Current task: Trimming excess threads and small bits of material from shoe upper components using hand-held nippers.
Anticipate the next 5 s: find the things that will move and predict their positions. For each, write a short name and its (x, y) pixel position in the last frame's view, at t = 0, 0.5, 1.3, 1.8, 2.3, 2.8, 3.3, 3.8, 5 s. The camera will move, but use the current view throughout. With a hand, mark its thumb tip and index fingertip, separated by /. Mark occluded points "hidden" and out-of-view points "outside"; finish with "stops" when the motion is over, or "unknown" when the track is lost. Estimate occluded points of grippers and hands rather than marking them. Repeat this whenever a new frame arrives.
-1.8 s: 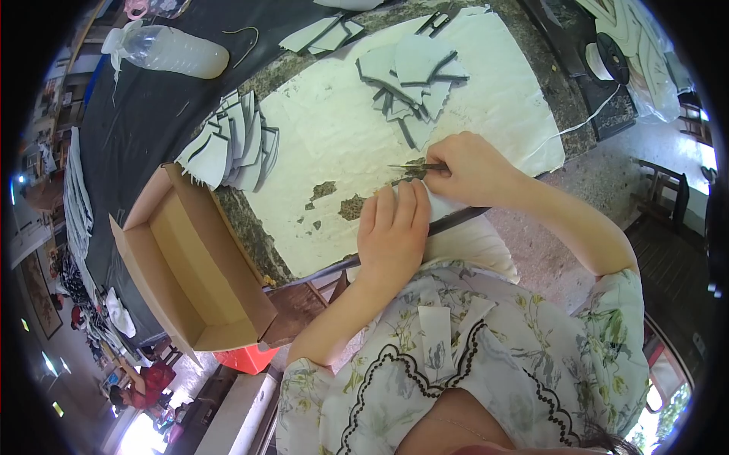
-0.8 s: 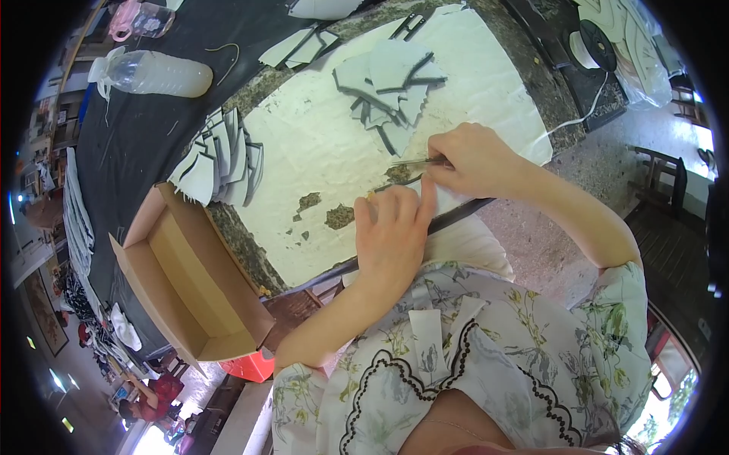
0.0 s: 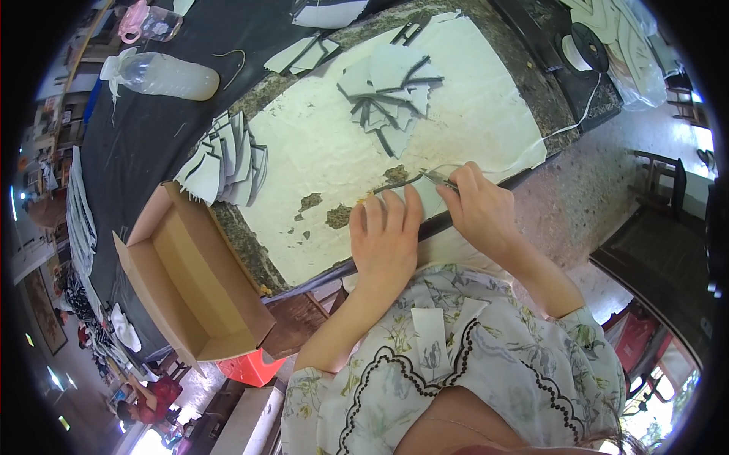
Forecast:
metal thread nippers with dark handles: (442, 181) (475, 166) (453, 221) (475, 156) (424, 151) (396, 174) (394, 176) (415, 165) (441, 173)
grey shoe upper piece with black edging: (426, 198) (437, 208) (197, 177) stops
grey shoe upper piece with black edging: (288, 55) (288, 55) (295, 51) (247, 39) (417, 198) (407, 208) (410, 206) (421, 202) (427, 199)
thin white tape strip: (544, 139) (544, 139) (545, 169) (566, 128) (543, 145) (518, 139) (524, 135) (536, 133) (537, 133)
left hand: (404, 223)/(406, 188) (412, 227)/(415, 199) (284, 65)/(281, 60) (245, 52)/(242, 46) (420, 232)/(410, 210) (404, 229)/(393, 209) (406, 222)/(392, 204) (404, 215)/(391, 188) (410, 217)/(407, 184)
right hand: (442, 189)/(456, 184) (467, 168)/(472, 152) (427, 238)/(427, 238) (453, 171)/(452, 178) (415, 169)/(424, 174) (403, 185)/(412, 190) (404, 186)/(413, 189) (422, 173)/(436, 179) (436, 189)/(442, 182)

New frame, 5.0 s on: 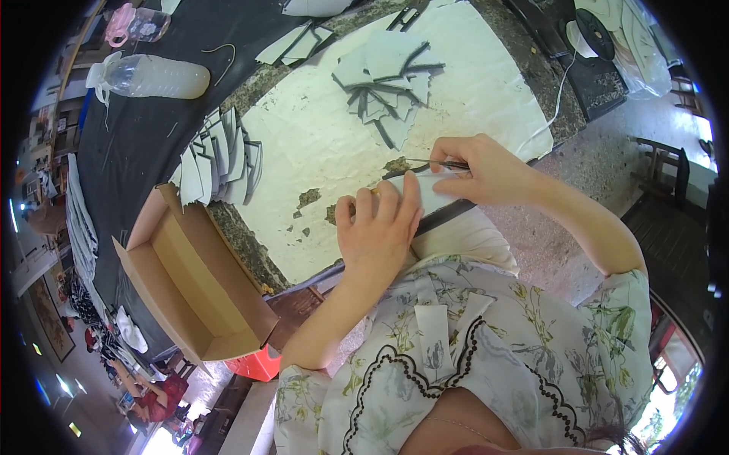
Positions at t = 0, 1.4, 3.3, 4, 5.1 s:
metal thread nippers with dark handles: (444, 164) (438, 151) (431, 286) (443, 131) (383, 171)
grey shoe upper piece with black edging: (431, 191) (450, 191) (196, 177) stops
grey shoe upper piece with black edging: (279, 47) (279, 47) (290, 42) (408, 195) (403, 210)
thin white tape strip: (548, 124) (553, 122) (572, 109) (569, 137) (548, 138)
left hand: (413, 210)/(409, 176) (420, 217)/(439, 170) (288, 56)/(278, 49) (426, 224)/(427, 208) (393, 224)/(384, 207)
right hand: (440, 181)/(445, 173) (448, 160)/(456, 149) (418, 271)/(406, 259) (405, 172)/(402, 169) (394, 189)/(402, 184)

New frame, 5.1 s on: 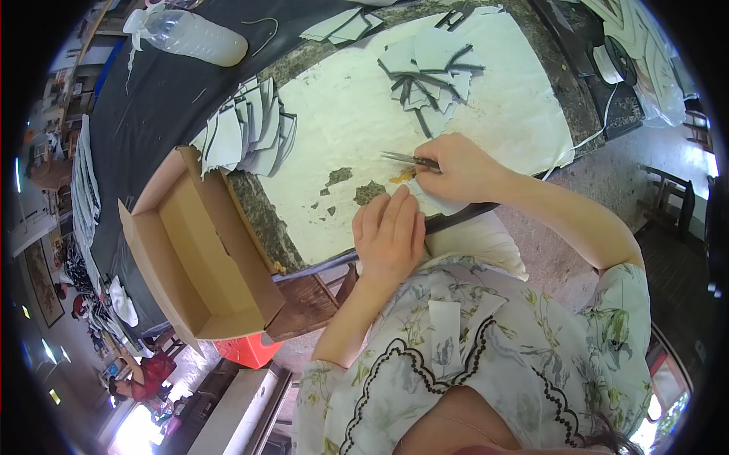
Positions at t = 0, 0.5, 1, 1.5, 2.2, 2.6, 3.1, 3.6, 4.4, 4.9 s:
metal thread nippers with dark handles: (415, 160) (448, 150) (448, 159) (458, 162) (461, 158) (470, 166) (466, 160) (459, 156) (475, 179) (486, 176)
grey shoe upper piece with black edging: (433, 199) (444, 194) (449, 193) (462, 192) (473, 187) (462, 192) (465, 189) (472, 191) (449, 189) (455, 188)
thin white tape strip: (573, 148) (581, 148) (586, 148) (588, 143) (596, 138) (596, 137) (595, 140) (594, 141) (583, 150) (583, 150)
left hand: (418, 214)/(413, 195) (423, 208)/(416, 188) (423, 203)/(421, 178) (431, 213)/(446, 178) (446, 210)/(458, 172) (436, 213)/(449, 175) (438, 212)/(455, 174) (439, 207)/(465, 170) (436, 213)/(448, 178) (436, 211)/(448, 177)
right hand: (424, 179)/(431, 176) (450, 165)/(465, 164) (455, 171)/(466, 167) (470, 172)/(482, 169) (479, 166)/(484, 161) (481, 176)/(491, 175) (480, 169)/(490, 169) (472, 165)/(482, 159) (474, 190)/(491, 184) (482, 185)/(496, 180)

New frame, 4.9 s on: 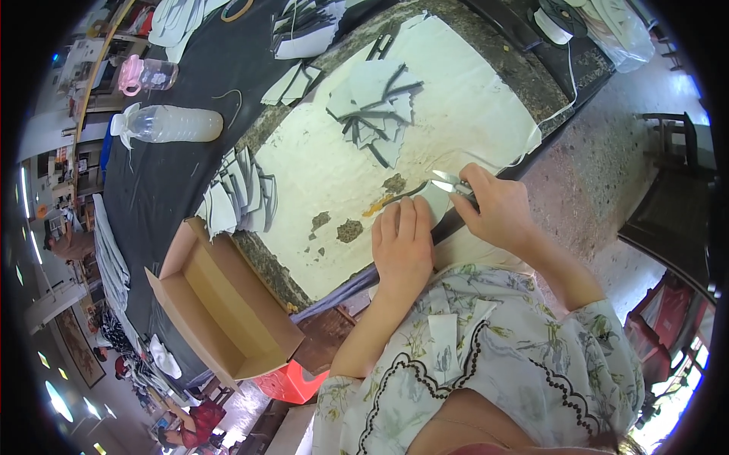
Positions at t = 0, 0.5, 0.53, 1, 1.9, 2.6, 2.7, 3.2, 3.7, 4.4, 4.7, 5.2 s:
metal thread nippers with dark handles: (456, 185) (451, 192) (450, 192) (469, 169) (423, 275) (418, 134) (404, 142) (412, 171) (386, 191) (412, 174) (413, 182) (434, 169)
grey shoe upper piece with black edging: (432, 204) (432, 206) (432, 206) (435, 199) (227, 219) stops
grey shoe upper piece with black edging: (280, 85) (280, 85) (280, 85) (280, 85) (285, 84) (388, 184) (384, 181) (408, 210) (408, 219) (420, 207) (424, 207) (435, 200)
thin white tape strip: (535, 129) (535, 129) (535, 129) (535, 129) (531, 120) (546, 118) (538, 127) (533, 129) (513, 117) (527, 118) (529, 118) (534, 114)
left hand: (419, 230)/(419, 197) (418, 231)/(420, 197) (418, 231)/(420, 197) (427, 228)/(419, 194) (277, 82)/(271, 83) (385, 195)/(385, 186) (390, 198)/(388, 188) (410, 238)/(403, 220) (404, 236)/(393, 217) (408, 225)/(388, 201) (412, 223)/(398, 197) (418, 230)/(410, 192)
right hand: (454, 195)/(467, 186) (452, 202)/(466, 193) (451, 202)/(466, 193) (452, 178)/(466, 164) (419, 262)/(403, 257) (411, 154)/(416, 163) (398, 157)/(407, 169) (402, 186)/(411, 186) (392, 200)/(404, 194) (419, 182)/(438, 183) (423, 189)/(437, 183) (439, 180)/(454, 176)

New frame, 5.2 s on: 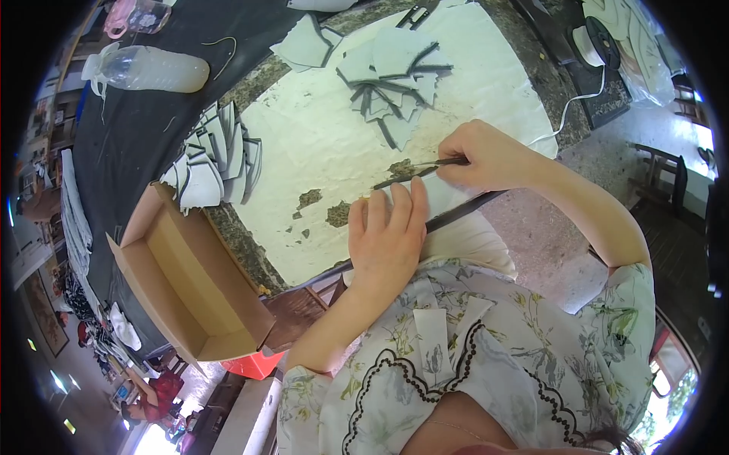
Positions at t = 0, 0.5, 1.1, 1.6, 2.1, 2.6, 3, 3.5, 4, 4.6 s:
metal thread nippers with dark handles: (442, 162) (440, 154) (474, 180) (451, 172) (476, 153) (425, 144) (412, 172) (418, 176) (411, 173) (433, 196)
grey shoe upper piece with black edging: (439, 195) (442, 193) (438, 191) (436, 191) (432, 189) (387, 173) (327, 133) (312, 137) (177, 171) (177, 171)
thin white tape strip: (559, 130) (560, 129) (561, 139) (561, 139) (548, 124) (528, 103) (539, 114) (539, 114) (528, 122) (554, 134)
left hand: (413, 223)/(414, 182) (415, 220)/(424, 180) (415, 221)/(419, 180) (420, 220)/(417, 181) (417, 195)/(407, 185) (363, 181)/(366, 168) (313, 159)/(308, 157) (284, 169)/(279, 172) (370, 192)/(363, 180) (398, 227)/(391, 217)
right hand: (447, 174)/(461, 172) (446, 166)/(459, 165) (477, 185)/(493, 170) (449, 182)/(465, 172) (480, 155)/(478, 147) (395, 165)/(396, 164) (407, 175)/(397, 155) (417, 185)/(410, 169) (403, 194)/(412, 199) (424, 221)/(427, 218)

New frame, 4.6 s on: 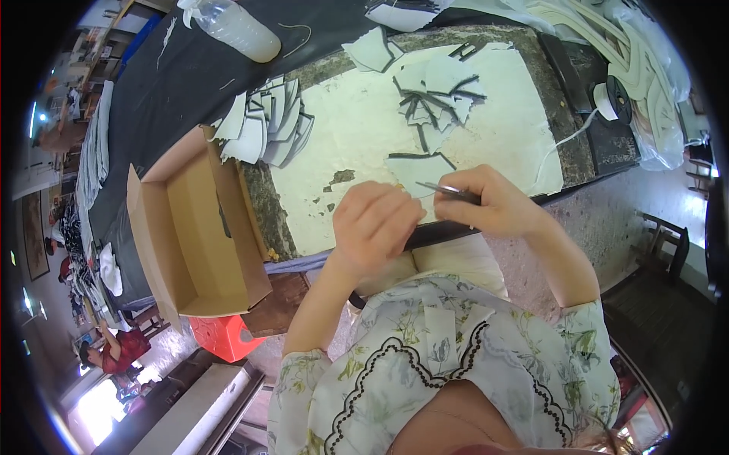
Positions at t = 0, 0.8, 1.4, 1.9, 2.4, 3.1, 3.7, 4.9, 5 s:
metal thread nippers with dark handles: (451, 192) (418, 175) (427, 169) (448, 170) (447, 182) (460, 175) (459, 169) (487, 186) (496, 187)
grey shoe upper piece with black edging: (419, 173) (435, 202) (438, 202) (443, 201) (447, 204) (461, 201) (470, 200) (461, 195) (456, 196)
thin white tape strip: (555, 147) (544, 147) (550, 144) (552, 140) (553, 143) (558, 138) (562, 136) stops
left hand: (416, 213)/(414, 199) (427, 235)/(430, 214) (418, 220)/(418, 202) (424, 215)/(417, 187) (424, 218)/(428, 186) (425, 218)/(446, 187) (437, 219)/(455, 184) (437, 219)/(445, 186) (438, 222)/(446, 190)
right hand: (440, 210)/(442, 211) (423, 189)/(432, 184) (437, 182)/(449, 180) (450, 179)/(466, 179) (457, 189)/(465, 186) (471, 184)/(479, 184) (468, 178)/(476, 175) (476, 192)/(493, 177) (475, 191)/(495, 168)

